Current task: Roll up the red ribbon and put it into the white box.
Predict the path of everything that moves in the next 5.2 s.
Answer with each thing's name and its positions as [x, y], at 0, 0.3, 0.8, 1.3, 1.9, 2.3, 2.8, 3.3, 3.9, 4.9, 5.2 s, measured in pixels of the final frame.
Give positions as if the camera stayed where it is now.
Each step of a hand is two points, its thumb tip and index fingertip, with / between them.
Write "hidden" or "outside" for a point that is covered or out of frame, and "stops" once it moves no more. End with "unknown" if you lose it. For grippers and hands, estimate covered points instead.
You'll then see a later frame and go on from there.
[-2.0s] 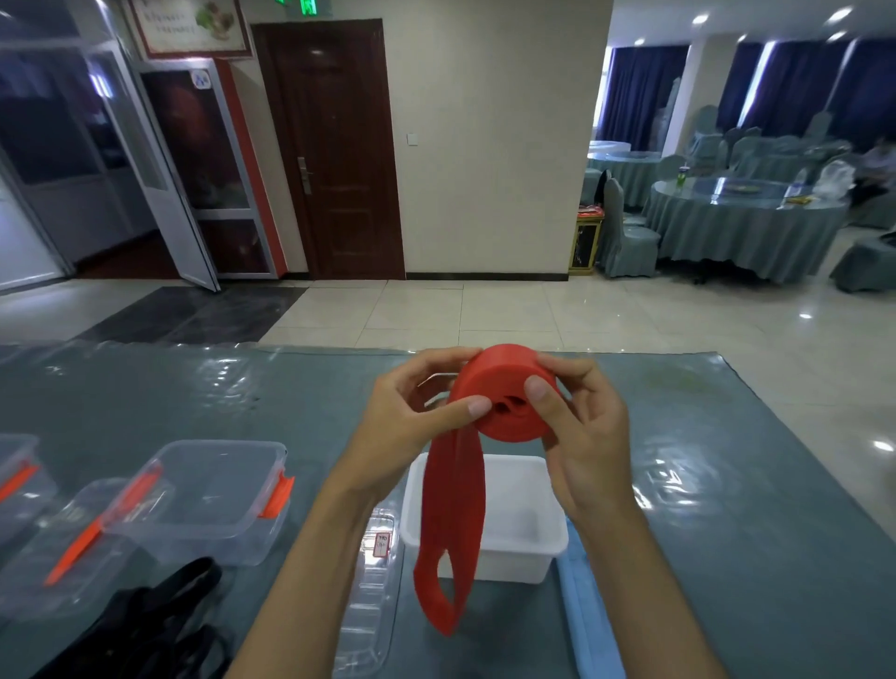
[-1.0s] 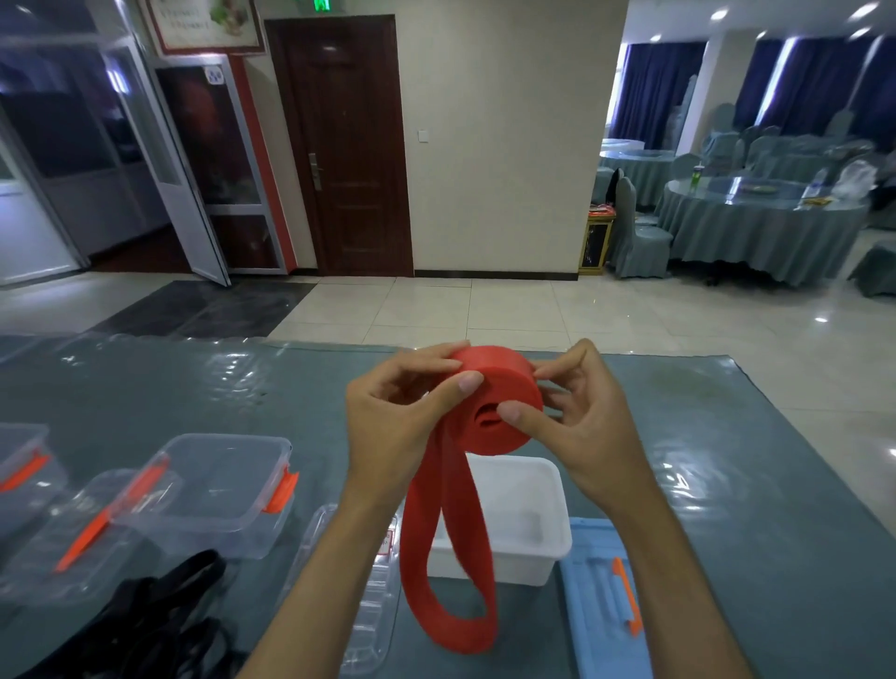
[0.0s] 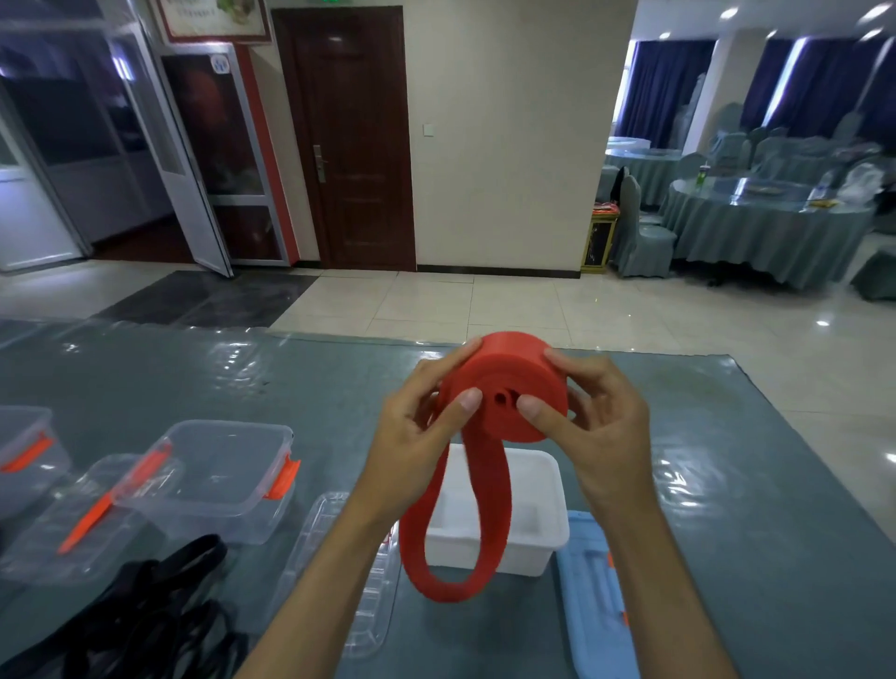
red ribbon: [498, 403] [497, 414] [496, 429] [490, 443] [485, 450] [502, 432] [534, 431] [533, 441] [497, 481] [502, 469] [496, 477]
left hand: [476, 387]/[474, 339] [475, 393]/[476, 350] [493, 413]/[486, 379] [490, 439]/[487, 390] [471, 426]/[468, 385] [425, 484]/[424, 468] [405, 467]/[415, 470] [392, 462]/[412, 474] [488, 490]/[483, 445] [484, 453]/[475, 419] [478, 445]/[464, 414]
right hand: [527, 396]/[552, 351] [514, 417]/[547, 346] [522, 421]/[542, 376] [512, 449]/[534, 394] [496, 443]/[508, 388] [515, 432]/[539, 389] [550, 430]/[573, 395] [552, 439]/[573, 400] [511, 484]/[516, 425] [532, 447]/[534, 404] [517, 466]/[543, 437]

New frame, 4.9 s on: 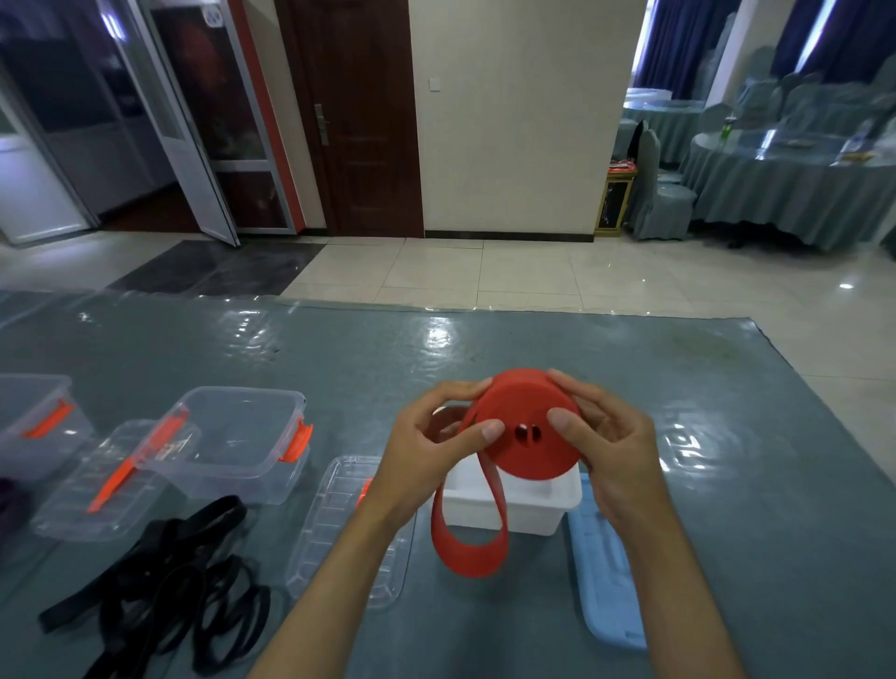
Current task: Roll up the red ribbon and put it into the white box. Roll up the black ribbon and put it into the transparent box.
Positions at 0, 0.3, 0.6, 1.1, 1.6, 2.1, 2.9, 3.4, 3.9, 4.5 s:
red ribbon: [518, 431] [511, 439] [517, 436] [518, 436] [520, 424] [515, 419] [500, 479] [494, 473] stops
left hand: [498, 416]/[489, 382] [492, 408]/[477, 377] [492, 407]/[490, 379] [493, 404]/[479, 385] [477, 410]/[478, 411] [490, 424]/[485, 407] [485, 466]/[482, 460] [479, 462]/[473, 458] [433, 477]/[439, 475] [198, 575]/[205, 569]
right hand: [549, 409]/[551, 365] [534, 429]/[560, 399] [530, 425]/[556, 387] [516, 427]/[549, 369] [519, 405]/[542, 385] [536, 404]/[541, 404] [516, 476]/[518, 487] [508, 473]/[510, 472] [497, 475]/[487, 469] [315, 563]/[310, 555]

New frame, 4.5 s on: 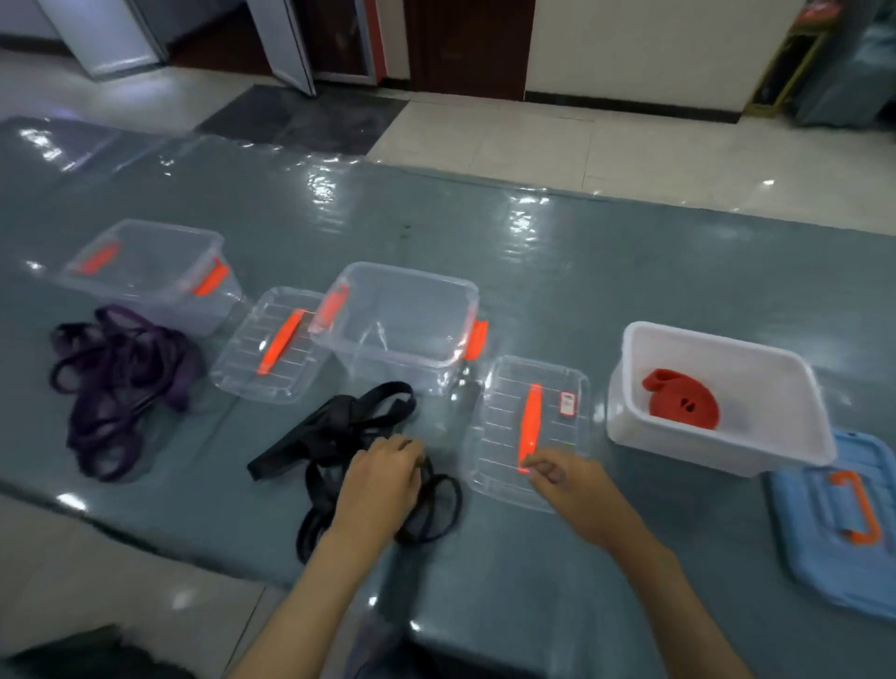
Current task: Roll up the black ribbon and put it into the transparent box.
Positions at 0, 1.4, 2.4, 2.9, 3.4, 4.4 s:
black ribbon: [367, 469] [340, 423] [331, 363] [325, 375] [336, 357] [330, 340]
left hand: [413, 466]/[415, 460] [338, 344]/[342, 317] [293, 252]/[310, 230] [309, 297]/[323, 274] [302, 275]/[304, 257] [289, 255]/[284, 231]
right hand: [530, 475]/[521, 465] [326, 298]/[370, 311] [299, 221]/[306, 200] [306, 251]/[320, 256] [299, 244]/[320, 257] [298, 249]/[310, 227]

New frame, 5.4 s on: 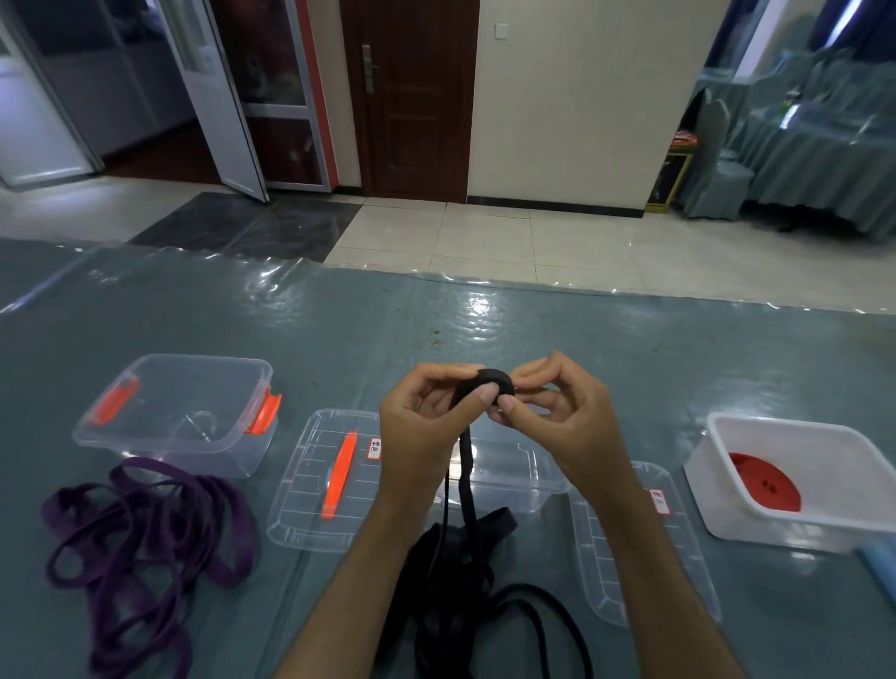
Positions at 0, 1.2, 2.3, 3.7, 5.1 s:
black ribbon: [483, 392] [502, 363] [504, 415] [536, 388] [506, 424]
left hand: [491, 391]/[474, 370] [494, 382]/[485, 357] [485, 399]/[486, 389] [511, 391]/[514, 360] [488, 407]/[481, 390]
right hand: [501, 398]/[521, 395] [515, 353]/[519, 339] [509, 422]/[524, 410] [546, 388]/[559, 379] [515, 409]/[539, 408]

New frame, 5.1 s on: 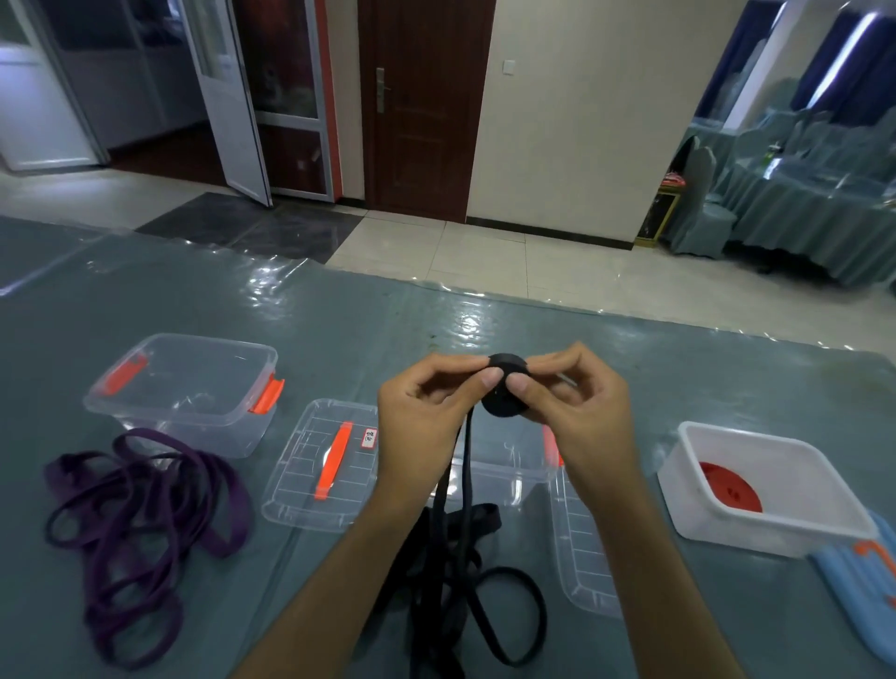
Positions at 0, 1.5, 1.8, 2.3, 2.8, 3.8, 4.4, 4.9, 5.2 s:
black ribbon: [504, 386] [517, 407] [518, 408] [529, 412] [523, 396] [531, 399] [506, 392] [517, 375] [524, 372]
left hand: [490, 371]/[485, 356] [501, 386]/[498, 361] [501, 388]/[502, 366] [509, 397]/[504, 371] [499, 394]/[498, 355] [500, 393]/[500, 359] [473, 369]/[473, 344] [486, 363]/[480, 324] [485, 366]/[484, 330]
right hand: [512, 375]/[533, 375] [520, 401]/[551, 388] [529, 398]/[551, 392] [541, 387]/[560, 370] [537, 395]/[558, 388] [544, 387]/[564, 367] [507, 391]/[532, 345] [524, 369]/[550, 323] [526, 370]/[555, 316]

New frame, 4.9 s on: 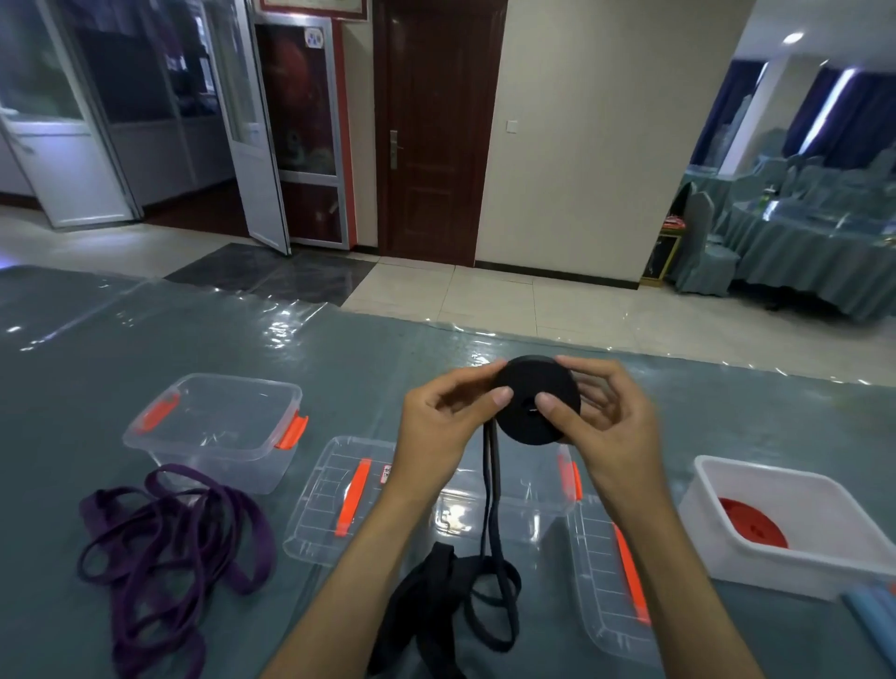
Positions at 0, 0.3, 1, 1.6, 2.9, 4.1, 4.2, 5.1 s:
black ribbon: [535, 400] [541, 397] [540, 391] [527, 396] [533, 428] [540, 432] [536, 441] [532, 413]
left hand: [506, 390]/[500, 356] [506, 393]/[504, 361] [504, 383]/[503, 356] [510, 374]/[494, 345] [505, 399]/[510, 383] [504, 414]/[503, 390] [506, 413]/[501, 397] [497, 407]/[498, 384]
right hand: [542, 394]/[563, 353] [544, 395]/[567, 348] [542, 385]/[564, 348] [533, 389]/[563, 369] [544, 422]/[553, 379] [539, 427]/[560, 387] [532, 432]/[558, 385] [529, 401]/[543, 365]

